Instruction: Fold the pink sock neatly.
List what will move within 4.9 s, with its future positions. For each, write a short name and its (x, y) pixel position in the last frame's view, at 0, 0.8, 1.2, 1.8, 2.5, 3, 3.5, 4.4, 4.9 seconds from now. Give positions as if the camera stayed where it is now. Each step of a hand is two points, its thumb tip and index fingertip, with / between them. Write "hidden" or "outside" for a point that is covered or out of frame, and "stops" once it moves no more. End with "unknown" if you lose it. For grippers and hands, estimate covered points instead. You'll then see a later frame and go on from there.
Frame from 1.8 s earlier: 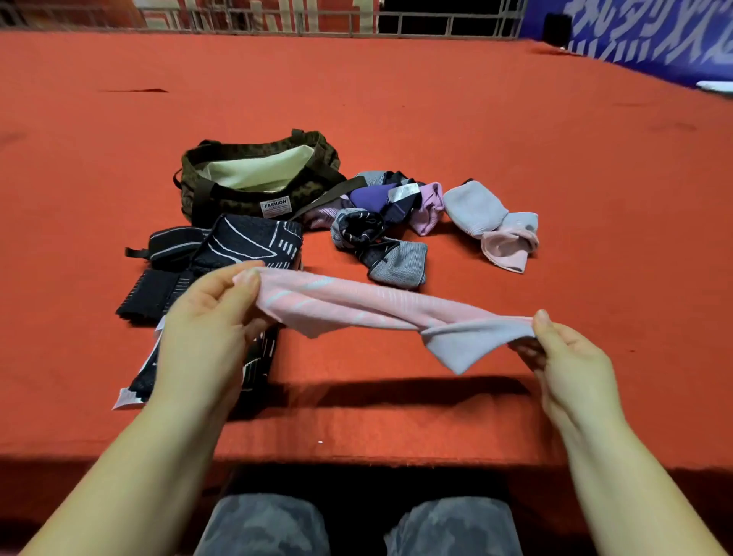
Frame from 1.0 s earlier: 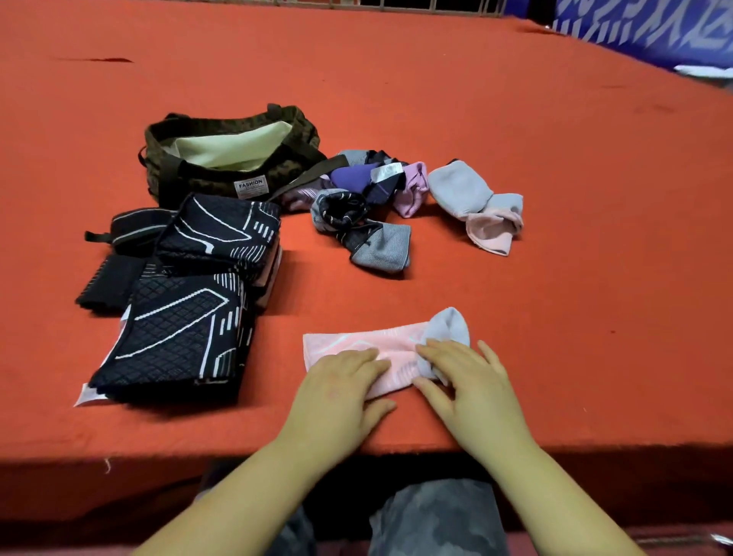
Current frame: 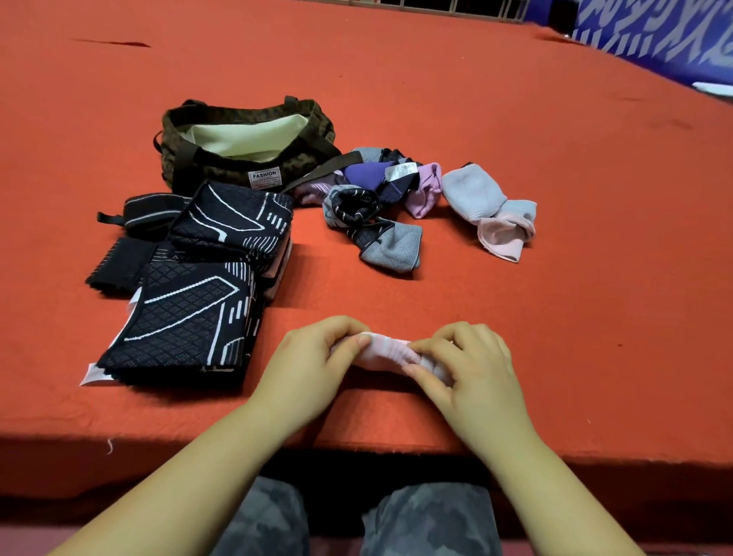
pink patterned sock: (387, 353) (412, 328) (389, 342) (409, 372) (415, 360) (380, 383) (444, 474) (422, 398) (415, 397)
left hand: (366, 335)/(373, 346) (364, 302)/(371, 313) (402, 291)/(403, 294) (408, 304)/(410, 279) (423, 356)/(395, 364) (329, 305)/(311, 290) (401, 344)/(393, 287) (391, 322)/(374, 296) (388, 364)/(388, 342)
right hand: (410, 361)/(412, 348) (509, 309)/(496, 301) (432, 348)/(440, 357) (472, 358)/(472, 371) (489, 358)/(478, 354) (441, 368)/(458, 376) (501, 311)/(486, 326) (432, 288)/(438, 304) (431, 366)/(428, 341)

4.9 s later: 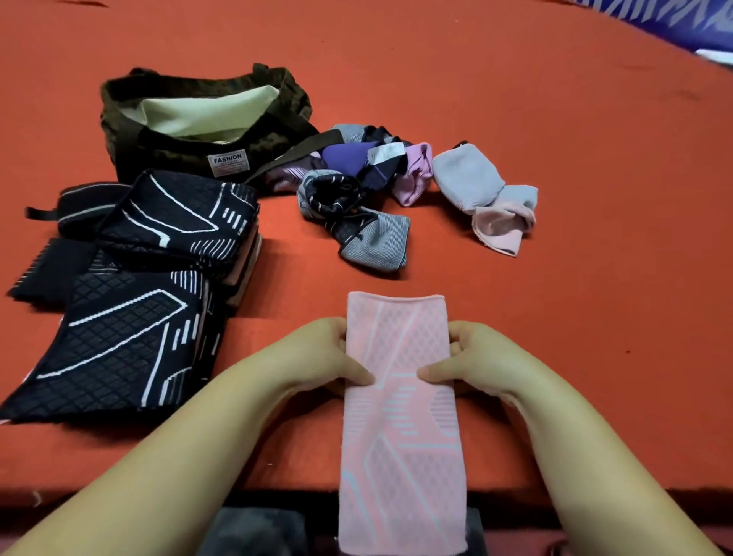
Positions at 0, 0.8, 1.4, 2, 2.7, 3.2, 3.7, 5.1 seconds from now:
pink patterned sock: (401, 418) (401, 400) (404, 414) (384, 409) (404, 399) (267, 284) (136, 322) (113, 332)
left hand: (369, 383)/(371, 354) (378, 353)/(398, 327) (381, 488)/(381, 463) (387, 446)/(358, 352) (392, 365)/(390, 333) (214, 280)/(230, 298) (82, 300)/(58, 273) (350, 285)/(340, 253)
right hand: (419, 382)/(415, 352) (438, 353)/(441, 333) (440, 478)/(436, 467) (394, 444)/(396, 362) (384, 377)/(403, 365) (267, 257)/(273, 261) (152, 307)/(188, 240) (372, 289)/(387, 259)

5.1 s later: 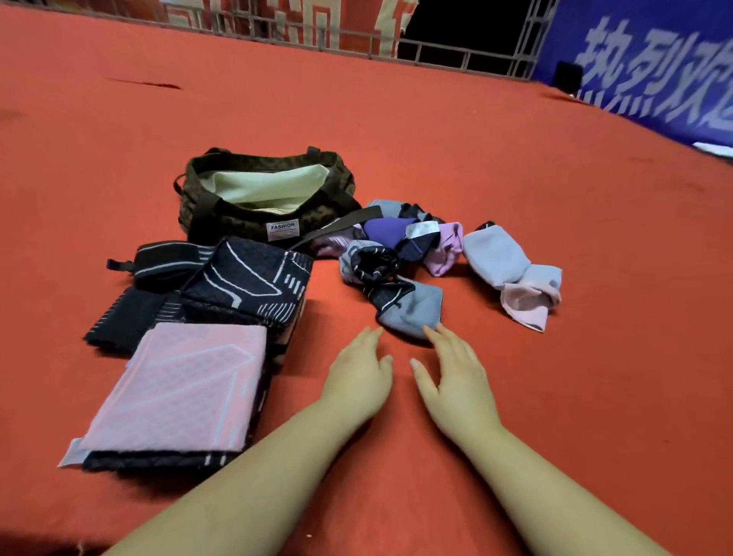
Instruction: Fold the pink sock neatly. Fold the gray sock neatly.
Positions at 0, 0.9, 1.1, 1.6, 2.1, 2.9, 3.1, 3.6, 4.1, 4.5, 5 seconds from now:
black patterned sock with gray lining: (407, 307) (408, 405) (397, 462) (395, 456) (432, 486) (436, 438) (430, 443) (415, 437) (470, 461) (431, 464) (435, 464)
left hand: (389, 352)/(378, 320) (405, 459)/(405, 446) (370, 476)/(355, 439) (371, 480)/(360, 452) (378, 453)/(373, 447) (357, 387)/(354, 399) (389, 427)/(373, 373) (402, 486)/(411, 435) (411, 413)/(408, 429) (419, 438)/(407, 418) (463, 471)/(438, 467)
right hand: (413, 359)/(424, 330) (423, 460)/(416, 459) (410, 533)/(404, 501) (384, 495)/(395, 461) (508, 442)/(493, 475) (550, 406)/(529, 422) (512, 427)/(512, 410) (450, 475)/(460, 457) (656, 431)/(627, 431) (490, 437)/(503, 449) (511, 429)/(519, 443)

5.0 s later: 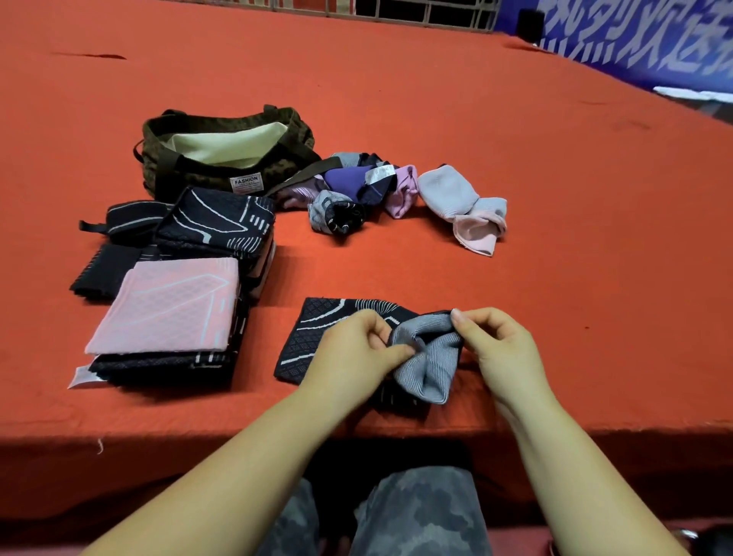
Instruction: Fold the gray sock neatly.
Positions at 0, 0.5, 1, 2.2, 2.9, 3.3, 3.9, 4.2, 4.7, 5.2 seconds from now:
black patterned sock with gray lining: (389, 347) (399, 353) (404, 339) (391, 379) (394, 358) (402, 355) (422, 340) (448, 351) (445, 353) (367, 304)
left hand: (412, 348)/(390, 345) (411, 310)/(393, 296) (414, 274)/(398, 275) (396, 380)/(403, 357) (320, 366)/(291, 325) (342, 334)/(350, 338) (407, 347)/(405, 306) (471, 366)/(455, 318) (461, 373)/(453, 325) (374, 270)/(391, 290)
right hand: (450, 314)/(455, 322) (452, 300)/(467, 318) (414, 352)/(447, 323) (443, 373)/(455, 353) (385, 320)/(399, 277) (405, 341)/(433, 312) (425, 333)/(425, 305) (466, 356)/(474, 341) (465, 357)/(479, 355) (352, 317)/(349, 318)

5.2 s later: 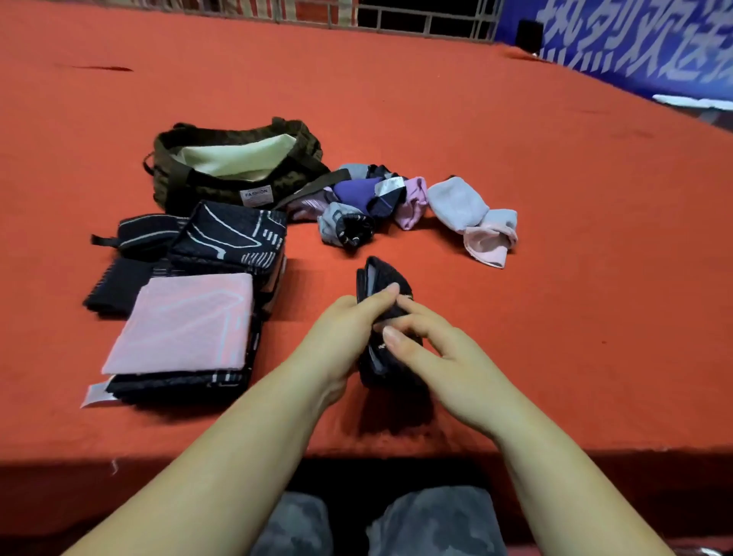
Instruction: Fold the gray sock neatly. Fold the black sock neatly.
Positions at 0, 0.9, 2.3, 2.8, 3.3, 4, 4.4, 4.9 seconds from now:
black patterned sock with gray lining: (387, 321) (191, 318) stops
black patterned sock with striped lining: (346, 226) (346, 226) (346, 226) (346, 222) (358, 244) (400, 393) (389, 386) (404, 374)
left hand: (393, 287)/(410, 307) (159, 308)/(139, 264) (383, 285)/(357, 257) (349, 230)/(323, 214) (355, 263)/(348, 263) (375, 418)/(395, 397) (357, 366)/(386, 373) (367, 349)/(394, 354)
right hand: (375, 336)/(372, 338) (210, 314)/(218, 269) (395, 307)/(403, 267) unknown

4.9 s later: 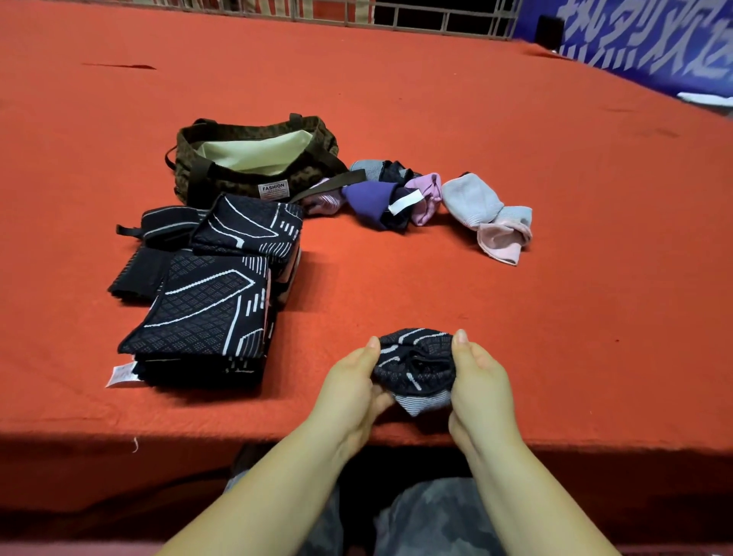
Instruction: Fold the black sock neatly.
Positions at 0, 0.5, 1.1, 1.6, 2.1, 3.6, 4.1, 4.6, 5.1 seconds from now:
black patterned sock with striped lining: (413, 366) (416, 350) (401, 342) (418, 342) (455, 316) (425, 330) (432, 347) stops
left hand: (378, 340)/(404, 346) (389, 319)/(407, 329) (373, 306)/(392, 319) (374, 311)/(400, 319) (349, 293)/(375, 299) (344, 317)/(351, 309) (345, 356)/(357, 320) (407, 347)/(394, 307) (388, 308)/(380, 306)
right hand: (457, 329)/(431, 344) (450, 304)/(456, 311) (395, 338)/(400, 315) (458, 304)/(453, 319) (574, 293)/(555, 309) (507, 331)/(524, 312) (518, 351)/(516, 333) (430, 359)/(445, 327) (416, 337)/(424, 306)

